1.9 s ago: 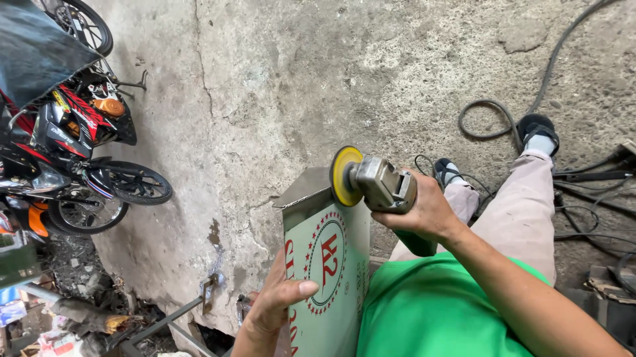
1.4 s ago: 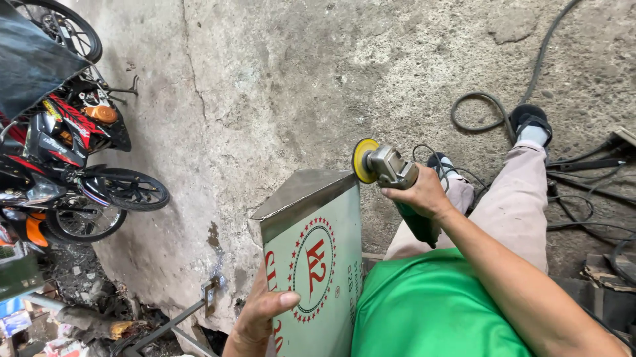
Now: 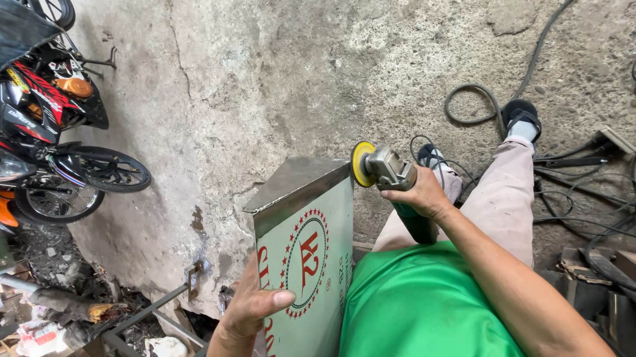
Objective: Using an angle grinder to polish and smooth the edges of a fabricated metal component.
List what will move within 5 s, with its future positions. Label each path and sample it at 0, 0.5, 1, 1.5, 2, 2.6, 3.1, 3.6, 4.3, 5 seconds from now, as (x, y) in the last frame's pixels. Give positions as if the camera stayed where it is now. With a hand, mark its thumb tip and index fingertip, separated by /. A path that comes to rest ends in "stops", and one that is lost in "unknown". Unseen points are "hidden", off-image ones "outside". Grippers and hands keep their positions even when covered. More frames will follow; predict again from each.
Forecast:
folded sheet metal component with printed film: (304, 258) (302, 257) (299, 259) (290, 262) (289, 263) (287, 266) (286, 265) (278, 265) stops
left hand: (283, 300)/(297, 229) (282, 297)/(295, 228) (279, 298)/(298, 231) (277, 296)/(303, 232) (276, 299)/(306, 237) (271, 303)/(309, 244) (272, 301)/(310, 248) (266, 303)/(308, 228) (269, 303)/(310, 233) (268, 302)/(309, 233)

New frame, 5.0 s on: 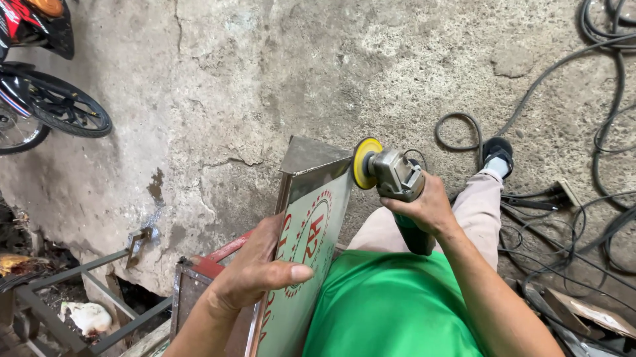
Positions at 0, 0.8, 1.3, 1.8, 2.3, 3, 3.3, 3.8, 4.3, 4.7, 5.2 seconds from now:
left hand: (298, 276)/(332, 217) (290, 274)/(314, 218) (288, 274)/(306, 214) (287, 274)/(305, 216) (291, 277)/(309, 227) (294, 275)/(317, 225) (296, 276)/(324, 223) (293, 276)/(321, 224) (293, 272)/(315, 222) (295, 276)/(312, 221) (297, 278)/(313, 229)

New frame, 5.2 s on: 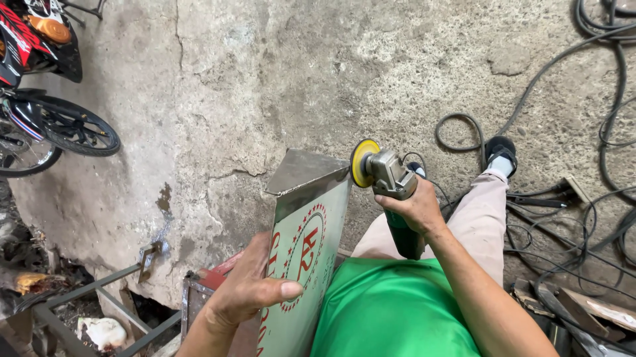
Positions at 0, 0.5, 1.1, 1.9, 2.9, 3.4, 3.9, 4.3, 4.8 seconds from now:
folded sheet metal component with printed film: (302, 253) (300, 254) (302, 257) (298, 255) (295, 256) (295, 258) (294, 255) (293, 256) (290, 259)
left hand: (290, 291)/(308, 239) (290, 291)/(318, 235) (290, 290)/(314, 245) (282, 289)/(306, 235) (283, 290)/(307, 235) (276, 294)/(293, 222) (273, 294)/(292, 225) (273, 295)/(291, 224) (272, 297)/(297, 231)
right hand: (381, 201)/(388, 188) (380, 203)/(389, 190) (380, 206)/(387, 191) (387, 197)/(399, 185) (376, 211)/(383, 191) (385, 206)/(390, 191) (382, 212)/(386, 195) stops

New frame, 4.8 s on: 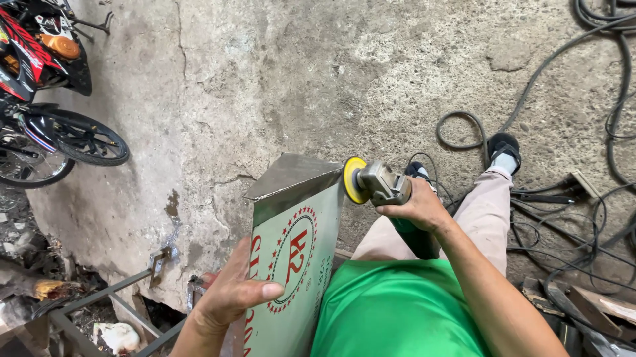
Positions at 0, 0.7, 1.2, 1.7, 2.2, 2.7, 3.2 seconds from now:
angle grinder with yellow disc: (395, 194) (404, 174) (429, 162) (420, 169) (403, 173) (411, 172) (411, 155)
folded sheet metal component with printed film: (290, 255) (304, 250) (289, 257) (280, 262) outside (247, 337) (287, 279)
left hand: (272, 291)/(297, 227) (292, 273)/(305, 211) (277, 324)/(302, 263) (277, 312)/(266, 290) (290, 259)/(280, 292) (299, 263)/(289, 298) (328, 288)/(315, 304)
right hand: (383, 212)/(386, 196) (389, 185)/(396, 174) (423, 162)/(423, 148) (410, 170)/(408, 164) (391, 174)/(393, 173) (393, 173)/(396, 170) (393, 160)/(401, 166)

